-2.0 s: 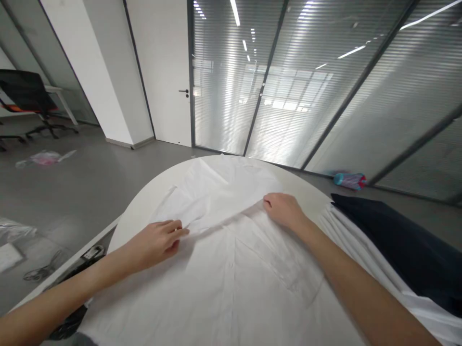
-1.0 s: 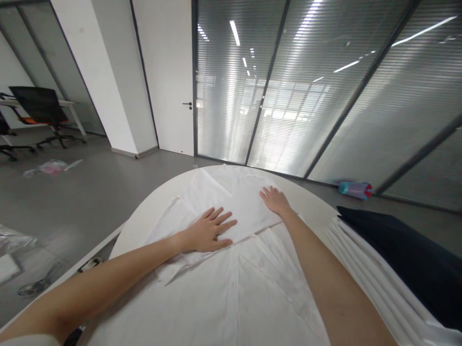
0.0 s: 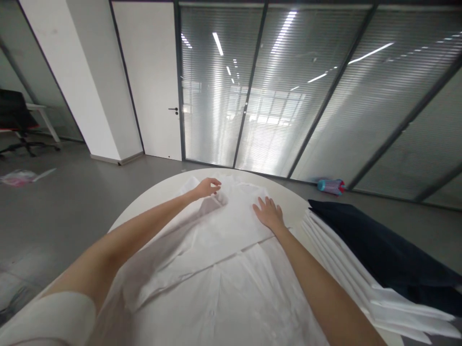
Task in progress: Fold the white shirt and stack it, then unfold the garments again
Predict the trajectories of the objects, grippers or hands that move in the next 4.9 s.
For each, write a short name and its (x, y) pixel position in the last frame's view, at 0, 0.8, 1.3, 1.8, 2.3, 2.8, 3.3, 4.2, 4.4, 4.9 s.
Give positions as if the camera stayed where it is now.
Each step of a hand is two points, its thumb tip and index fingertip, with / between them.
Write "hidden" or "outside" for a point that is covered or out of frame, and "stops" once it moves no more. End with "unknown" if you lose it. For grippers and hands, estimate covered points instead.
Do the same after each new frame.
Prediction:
white shirt: (215, 269) (221, 263) (216, 265) (213, 267) (213, 266) (214, 266) (211, 266) (212, 267) (213, 269) (232, 267)
left hand: (223, 189)/(221, 187) (218, 181)/(219, 181) (212, 185)/(217, 186) (224, 190)/(230, 185) (221, 187)/(224, 184) (218, 181)/(215, 176) (219, 177)/(219, 175) (227, 187)/(225, 185) (242, 199)/(244, 198) outside
right hand: (255, 205)/(260, 198) (255, 205)/(259, 199) (244, 193)/(239, 183) (226, 190)/(231, 184) (228, 189)/(236, 184) (230, 188)/(240, 185) (231, 189)/(241, 185) (239, 186)/(239, 184) (257, 186)/(255, 186) (272, 205)/(271, 202)

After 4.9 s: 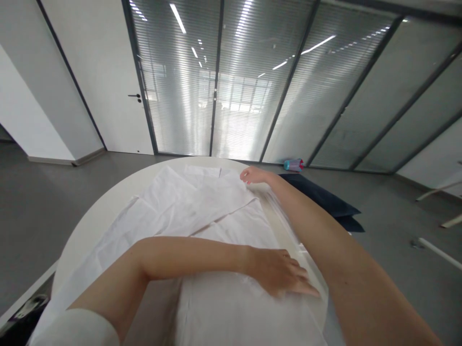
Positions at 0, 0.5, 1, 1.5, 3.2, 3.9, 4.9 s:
white shirt: (209, 238) (194, 241) (178, 245) (169, 254) (169, 248) (170, 244) (166, 239)
left hand: (290, 289)/(314, 297) (268, 295)/(262, 294) (216, 304)/(217, 306) (170, 337)/(174, 331) (177, 319)/(180, 313) (188, 312)/(214, 277) (31, 293)/(50, 246)
right hand: (241, 182)/(240, 181) (242, 182)/(247, 183) (231, 173)/(232, 177) (206, 175)/(213, 177) (201, 174)/(205, 169) (199, 173)/(205, 166) (25, 327)/outside

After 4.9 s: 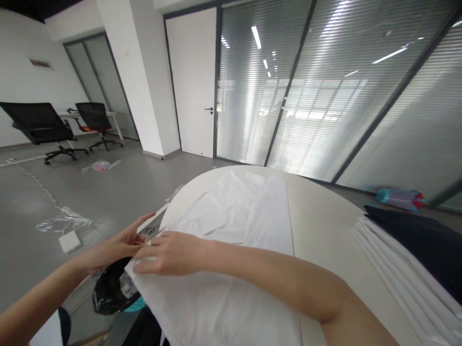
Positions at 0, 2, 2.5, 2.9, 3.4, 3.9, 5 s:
white shirt: (231, 240) (240, 247) (240, 247) (243, 247) (254, 248) (268, 234) (271, 248)
left hand: (154, 243)/(159, 214) (262, 188)/(260, 183) (265, 186)/(264, 185) (275, 214)/(276, 203) (281, 238)/(288, 227) (292, 218)/(297, 212) (246, 296)/(283, 303)

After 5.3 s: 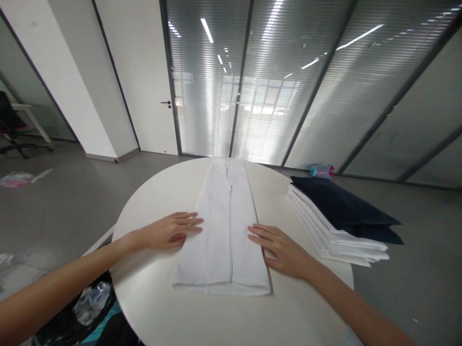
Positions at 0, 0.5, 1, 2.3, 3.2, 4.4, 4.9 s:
white shirt: (225, 223) (226, 224) (227, 195) (228, 197) (227, 196) (225, 216) (225, 226)
right hand: (260, 251)/(248, 239) (262, 245)/(251, 240) (255, 212)/(255, 220) (258, 215)/(255, 206) (229, 206)/(228, 197) (242, 189)/(240, 185) (241, 177)/(245, 172)

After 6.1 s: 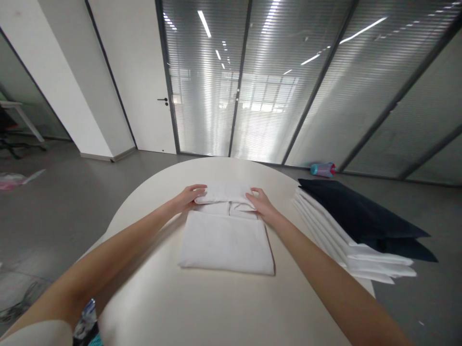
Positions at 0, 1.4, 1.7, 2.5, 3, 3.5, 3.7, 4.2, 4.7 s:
white shirt: (227, 228) (227, 230) (227, 231) (226, 233) (227, 209) (226, 222) stops
left hand: (209, 191)/(208, 185) (214, 186)/(220, 199) (203, 193)/(195, 193) (206, 190)/(200, 186) (201, 180)/(202, 173) (188, 229)/(200, 233) (199, 236)/(203, 213) (200, 237)/(207, 216) (201, 237)/(209, 215)

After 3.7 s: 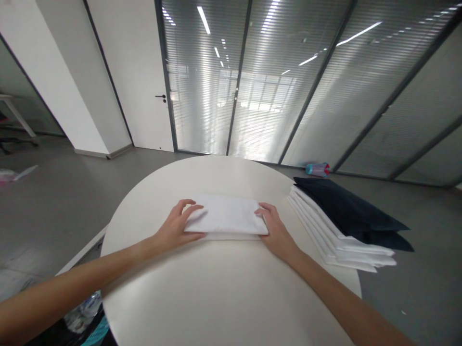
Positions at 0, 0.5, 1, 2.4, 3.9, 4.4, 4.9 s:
white shirt: (226, 216) (228, 216) (228, 216) (226, 223) (349, 200) (304, 179) (296, 171)
stack of folded white and navy garments: (344, 222) (344, 222) (344, 222) (344, 222) (338, 231) (301, 205) (293, 195)
left hand: (200, 230)/(203, 208) (200, 232)/(207, 212) (202, 232)/(209, 211) (201, 208)/(202, 193) (308, 173)/(305, 183) (281, 164)/(278, 170) (263, 165)/(258, 163)
right hand: (263, 229)/(254, 215) (264, 221)/(251, 212) (267, 225)/(249, 218) (252, 220)/(257, 208) (383, 229)/(369, 232) unknown

